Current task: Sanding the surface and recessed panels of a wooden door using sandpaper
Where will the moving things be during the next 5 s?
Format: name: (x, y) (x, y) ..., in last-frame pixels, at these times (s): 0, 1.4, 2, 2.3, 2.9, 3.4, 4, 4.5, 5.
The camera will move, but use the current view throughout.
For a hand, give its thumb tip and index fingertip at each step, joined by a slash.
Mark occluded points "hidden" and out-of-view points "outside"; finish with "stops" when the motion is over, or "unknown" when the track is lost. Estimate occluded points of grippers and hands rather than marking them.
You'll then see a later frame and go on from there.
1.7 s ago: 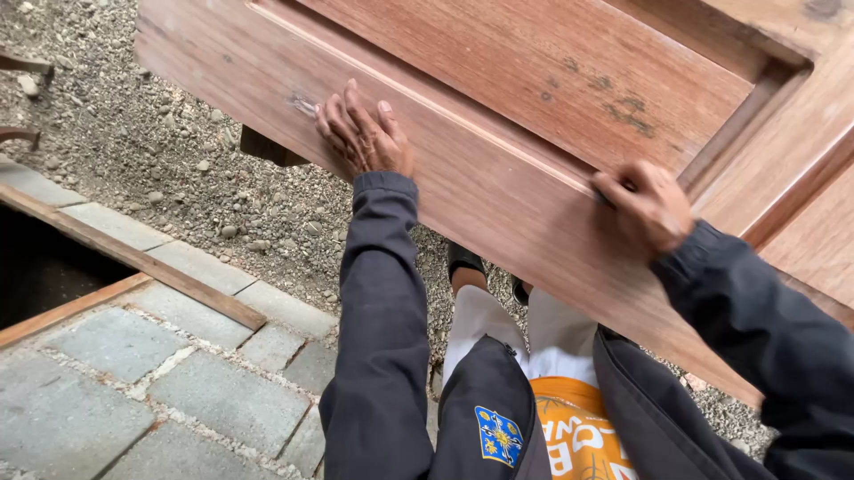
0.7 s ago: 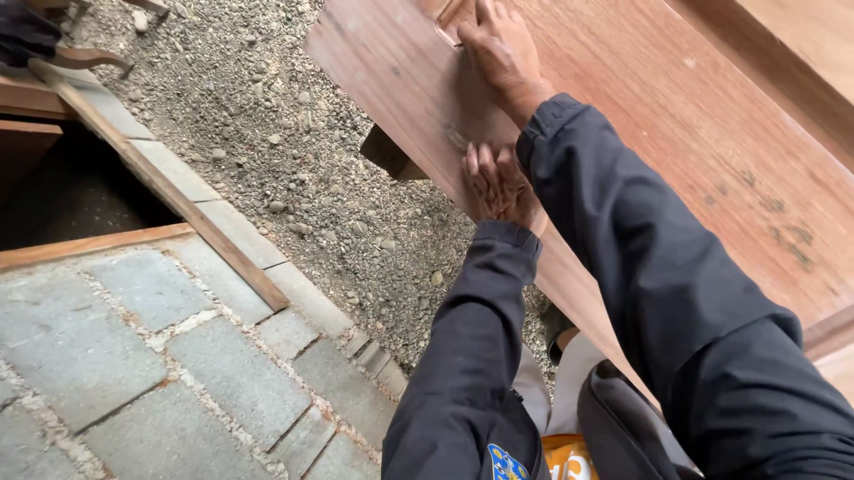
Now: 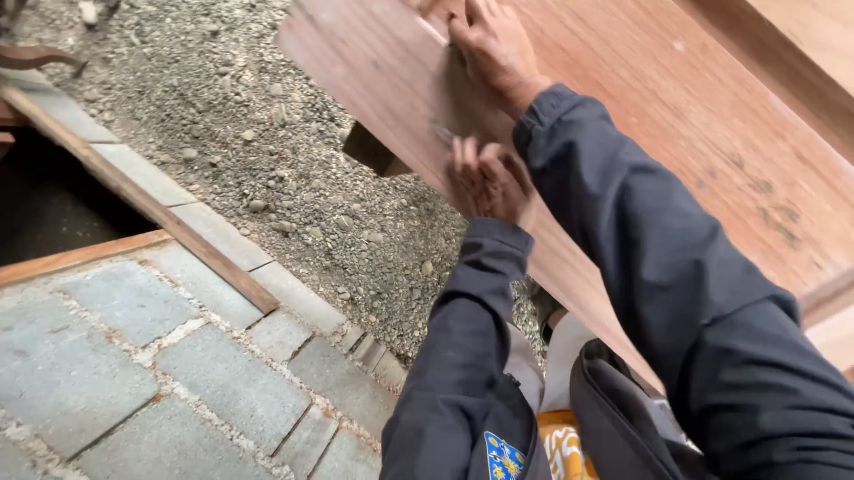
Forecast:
folded dark sandpaper: (454, 47) hidden (771, 401) (684, 318) (670, 172) (664, 191) (622, 192) (718, 288) (719, 287)
left hand: (505, 158)/(498, 149) (498, 33)/outside (787, 299)/(825, 280) (686, 290)/(687, 286) (659, 183)/(688, 177) (652, 190)/(666, 188) (600, 193)/(647, 190) (686, 272)/(731, 283) (689, 278)/(732, 282)
right hand: (458, 34)/(463, 30) (565, 110)/(562, 101) (780, 396)/(802, 398) (713, 318)/(723, 328) (683, 306)/(721, 346) (699, 321)/(722, 348) (706, 326)/(724, 348) (685, 315)/(722, 345) (675, 308)/(713, 337)

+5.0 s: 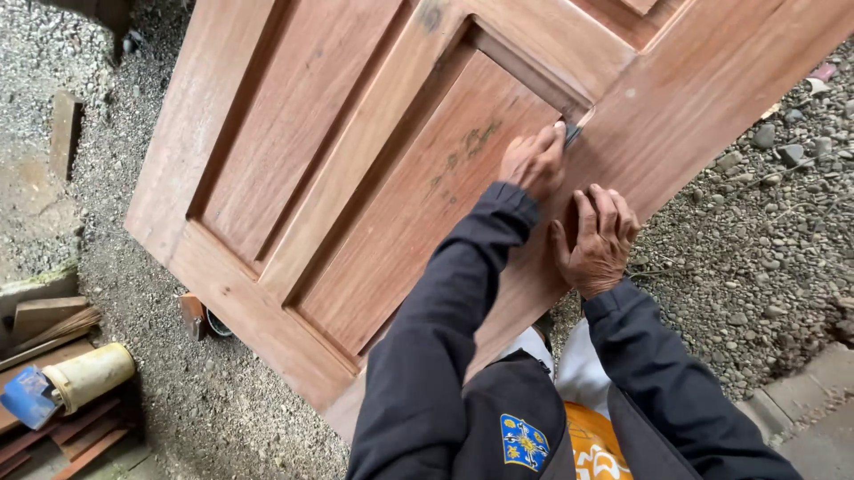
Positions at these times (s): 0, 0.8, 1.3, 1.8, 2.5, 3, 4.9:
folded dark sandpaper: (570, 135) (574, 134) (567, 141) (586, 122) (493, 219) (476, 243) (327, 431)
left hand: (563, 160)/(563, 127) (567, 151)/(568, 122) (558, 175)/(559, 134) (576, 145)/(573, 113) (491, 236)/(488, 210) (463, 258)/(469, 232) (339, 422)/(325, 417)
right hand: (553, 221)/(578, 191) (555, 223)/(579, 193) (554, 222)/(579, 190) (558, 218)/(578, 189) (556, 224)/(574, 196) (545, 225)/(566, 201) (405, 351)/(420, 344)

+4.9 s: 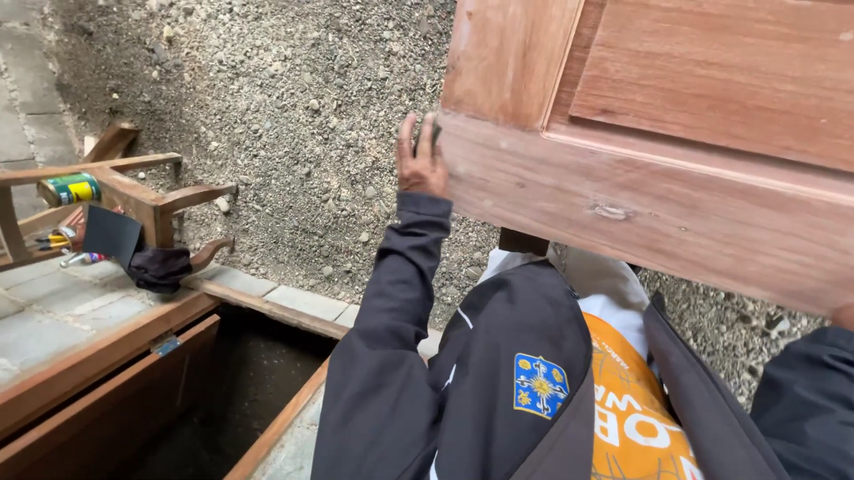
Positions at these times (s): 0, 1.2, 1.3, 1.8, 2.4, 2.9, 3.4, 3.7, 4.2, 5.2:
folded dark sandpaper: (427, 133) (569, 78) (570, 75) outside (576, 35) (588, 12) (554, 129) stops
left hand: (444, 139)/(445, 120) (466, 55)/(443, 57) stops
right hand: (801, 243)/(783, 244) (568, 61)/(573, 75) (570, 58)/(576, 75) outside (577, 15)/(580, 34) (580, 5)/(585, 9) (546, 130)/(554, 125) (544, 138)/(555, 128) (538, 133)/(550, 122) (542, 129)/(555, 124)

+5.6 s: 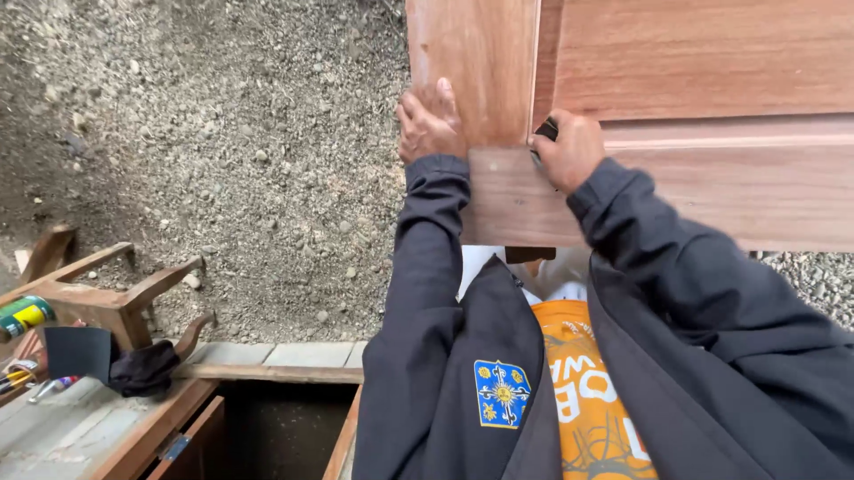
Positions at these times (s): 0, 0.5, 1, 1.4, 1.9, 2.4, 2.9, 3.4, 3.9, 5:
folded dark sandpaper: (544, 132) (546, 130) (554, 116) (541, 125) (524, 138) (539, 132) (538, 103) outside (542, 17) (541, 23)
left hand: (444, 86)/(413, 96) (445, 86)/(409, 93) (446, 87)/(404, 92) (447, 86)/(408, 92) (447, 83)/(413, 94) (447, 84)/(412, 93) (449, 85)/(416, 97) (450, 30)/(411, 32) outside outside
right hand: (534, 141)/(544, 136) (534, 140)/(546, 137) (546, 135)/(555, 128) (538, 141)/(552, 132) (543, 140)/(539, 140) (543, 144)/(543, 135) (546, 115)/(543, 104) outside (542, 33)/(552, 10) (540, 21)/(545, 4)

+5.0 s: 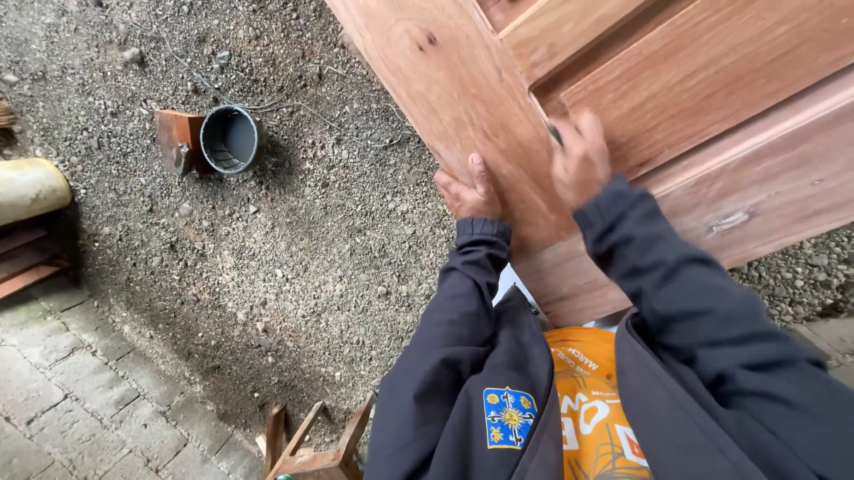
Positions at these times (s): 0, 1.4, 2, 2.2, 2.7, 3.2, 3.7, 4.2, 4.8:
folded dark sandpaper: (554, 132) (588, 177) (597, 176) (602, 180) (623, 198) (618, 196) (587, 149) (556, 111) (581, 136)
right hand: (552, 131)/(549, 119) (597, 188)/(597, 191) (603, 187)/(611, 184) (605, 188)/(614, 185) (617, 203)/(626, 198) (607, 197)/(618, 197) (580, 156)/(593, 160) (556, 114)/(565, 123) (571, 137)/(581, 130)

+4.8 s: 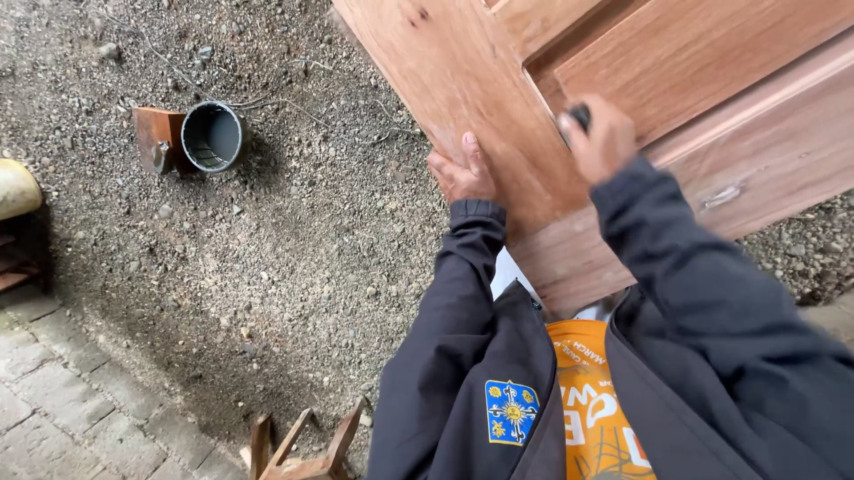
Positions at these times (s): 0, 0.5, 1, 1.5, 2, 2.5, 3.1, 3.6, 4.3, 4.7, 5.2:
folded dark sandpaper: (576, 119) (590, 138) (578, 122) (542, 71) (545, 78) (560, 117) (545, 103) (558, 117) (543, 98) (538, 95) (555, 120)
right hand: (566, 120)/(576, 113) (572, 134)/(592, 131) (563, 114)/(578, 119) (538, 71)/(552, 71) (538, 78)/(554, 77) (565, 111)/(563, 106) (567, 111)/(551, 95) (576, 116)/(557, 101) (566, 98)/(547, 91) (561, 89)/(539, 83) (574, 119)/(555, 109)

